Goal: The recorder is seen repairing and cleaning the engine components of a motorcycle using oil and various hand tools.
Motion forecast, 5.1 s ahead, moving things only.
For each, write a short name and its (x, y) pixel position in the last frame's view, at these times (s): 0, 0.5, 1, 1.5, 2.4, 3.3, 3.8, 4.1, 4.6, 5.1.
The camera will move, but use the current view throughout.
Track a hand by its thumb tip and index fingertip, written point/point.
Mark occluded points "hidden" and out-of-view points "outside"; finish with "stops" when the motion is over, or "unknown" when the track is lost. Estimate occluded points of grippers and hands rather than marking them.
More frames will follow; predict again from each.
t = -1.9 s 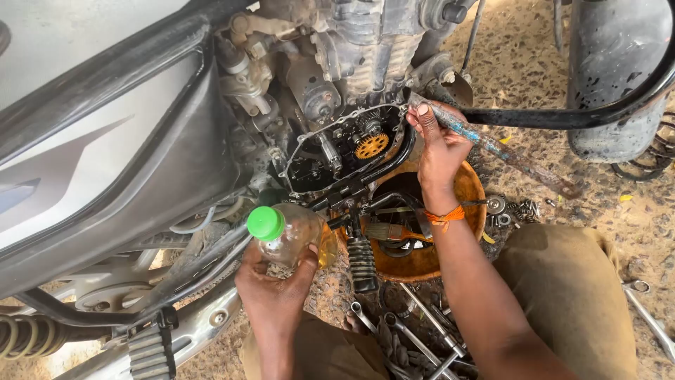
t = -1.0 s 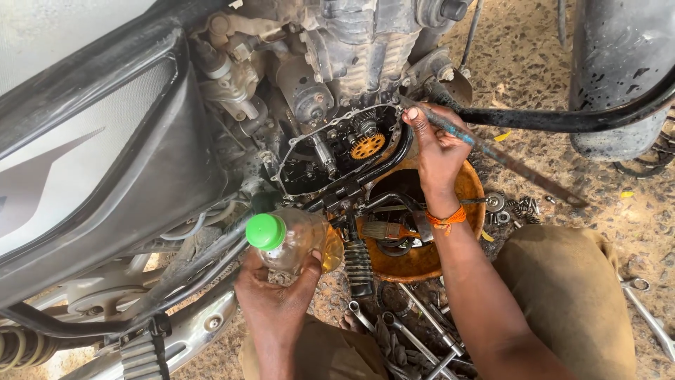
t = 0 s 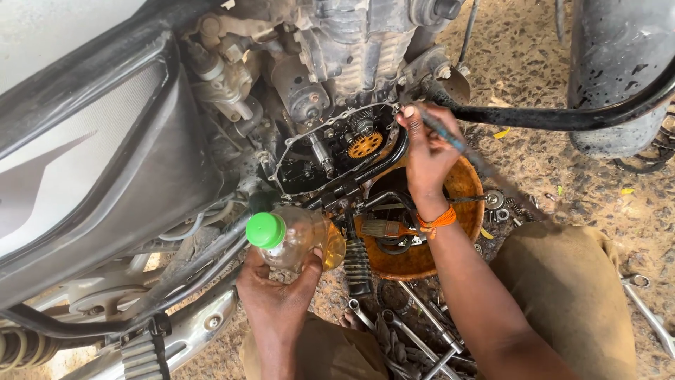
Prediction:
rusty hacksaw blade with blue paint: (480, 163) (481, 159) (485, 170) (484, 172) (441, 202) (408, 186) (401, 140) (395, 142) stops
right hand: (411, 110)/(412, 109) (413, 111)/(415, 107) (413, 115)/(419, 111) (408, 118)/(408, 122) (418, 136)/(403, 119) (451, 162)/(429, 106) (399, 147)/(409, 130) (387, 143)/(394, 124) (386, 136)/(392, 121) (385, 138)/(390, 121)

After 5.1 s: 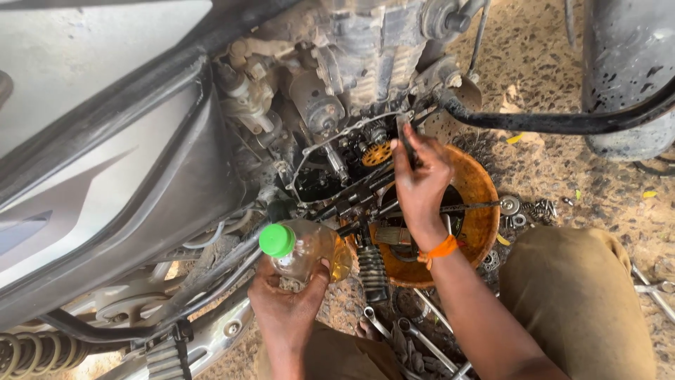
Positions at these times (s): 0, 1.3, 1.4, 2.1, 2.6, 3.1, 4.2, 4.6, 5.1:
clear plastic bottle with green cap: (304, 250) (302, 250) (301, 250) (302, 250) (302, 247) (311, 244) (381, 232) stops
rusty hacksaw blade with blue paint: (407, 146) (403, 145) (404, 146) (407, 145) (403, 149) (477, 195) (441, 137) (439, 137) (435, 138)
left hand: (320, 266)/(300, 242) (317, 269)/(296, 243) (316, 270)/(297, 246) (318, 269)/(296, 244) (317, 264)/(298, 240) (327, 263)/(309, 238) (394, 243)/(375, 230) (384, 247)/(367, 237) (388, 242)/(374, 230)
right hand: (398, 145)/(403, 128) (395, 147)/(398, 129) (396, 146)/(400, 126) (398, 143)/(404, 126) (394, 148)/(397, 129) (420, 163)/(417, 137) (425, 126)/(432, 109) (424, 125)/(431, 109) (421, 124)/(427, 107)

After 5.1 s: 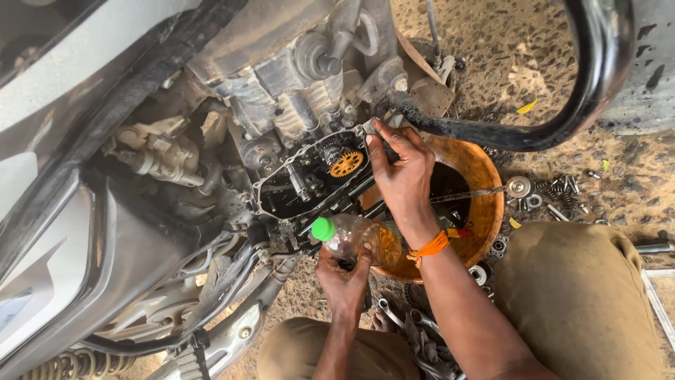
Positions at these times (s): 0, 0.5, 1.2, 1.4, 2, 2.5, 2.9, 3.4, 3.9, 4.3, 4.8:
rusty hacksaw blade with blue paint: (389, 151) (391, 153) (393, 156) (393, 158) (390, 159) (388, 160) (406, 188) (410, 192) stops
right hand: (373, 137)/(376, 119) (373, 138)/(379, 120) (377, 145)/(381, 126) (375, 143)/(379, 124) (373, 145)/(376, 129) stops

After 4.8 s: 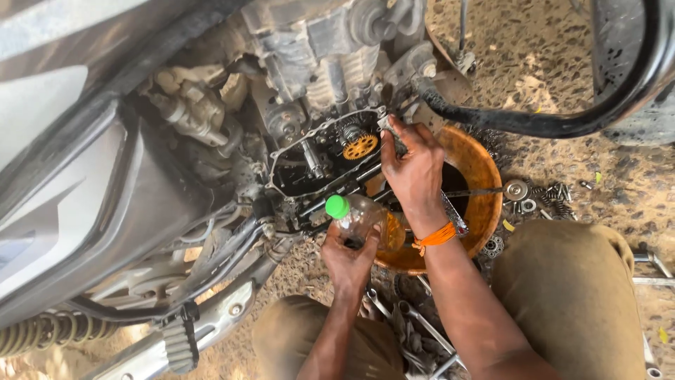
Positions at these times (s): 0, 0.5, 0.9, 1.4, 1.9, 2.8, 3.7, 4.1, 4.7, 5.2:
rusty hacksaw blade with blue paint: (422, 177) (420, 172) (422, 172) (420, 169) (419, 174) (421, 169) (425, 127) outside (560, 122) (446, 80)
right hand: (389, 132)/(392, 114) (390, 128)/(393, 112) (394, 129)/(394, 113) (393, 133)/(395, 116) (392, 137)/(394, 122) (390, 127)/(394, 109) (409, 126)/(406, 110) (545, 128)/(544, 113) unknown

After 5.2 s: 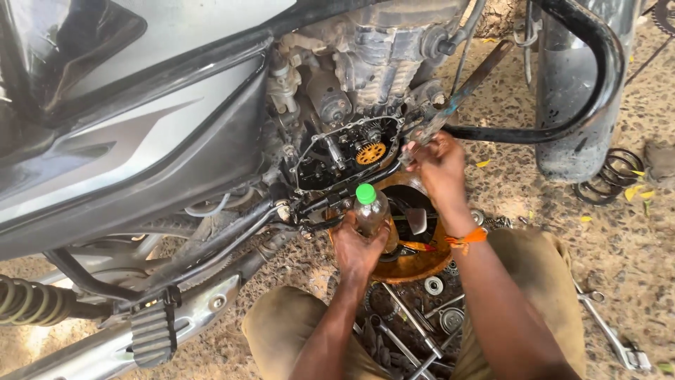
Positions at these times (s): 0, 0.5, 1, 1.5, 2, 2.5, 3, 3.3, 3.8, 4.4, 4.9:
rusty hacksaw blade with blue paint: (456, 100) (495, 117) (499, 120) (465, 131) (480, 164) (477, 167) (471, 173) (469, 174) (475, 166) (468, 170) (464, 165)
left hand: (382, 229)/(361, 214) (387, 225)/(370, 213) stops
right hand: (413, 146)/(417, 139) (423, 118)/(436, 123) (423, 116)/(435, 117) (414, 115)/(421, 118) (420, 123)/(425, 124) (417, 123)/(423, 127) (419, 125)/(422, 128) (417, 126)/(422, 128) (424, 126)/(426, 125) (419, 127)/(422, 124) (418, 127)/(418, 125)

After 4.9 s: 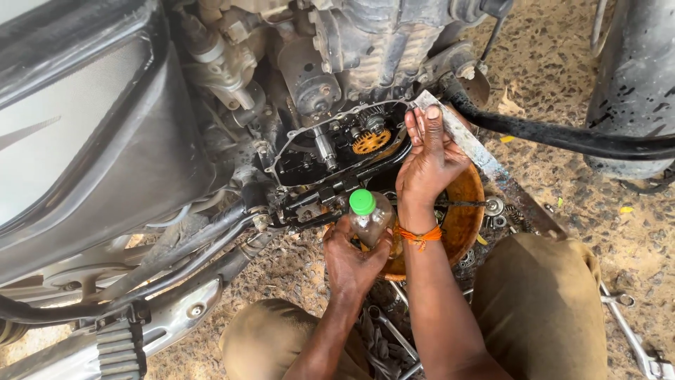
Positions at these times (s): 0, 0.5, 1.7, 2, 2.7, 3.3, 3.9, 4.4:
right hand: (432, 111)/(432, 107) (435, 111)/(433, 109) (437, 112)/(443, 103) (436, 112)/(445, 102) (428, 110)/(436, 100) stops

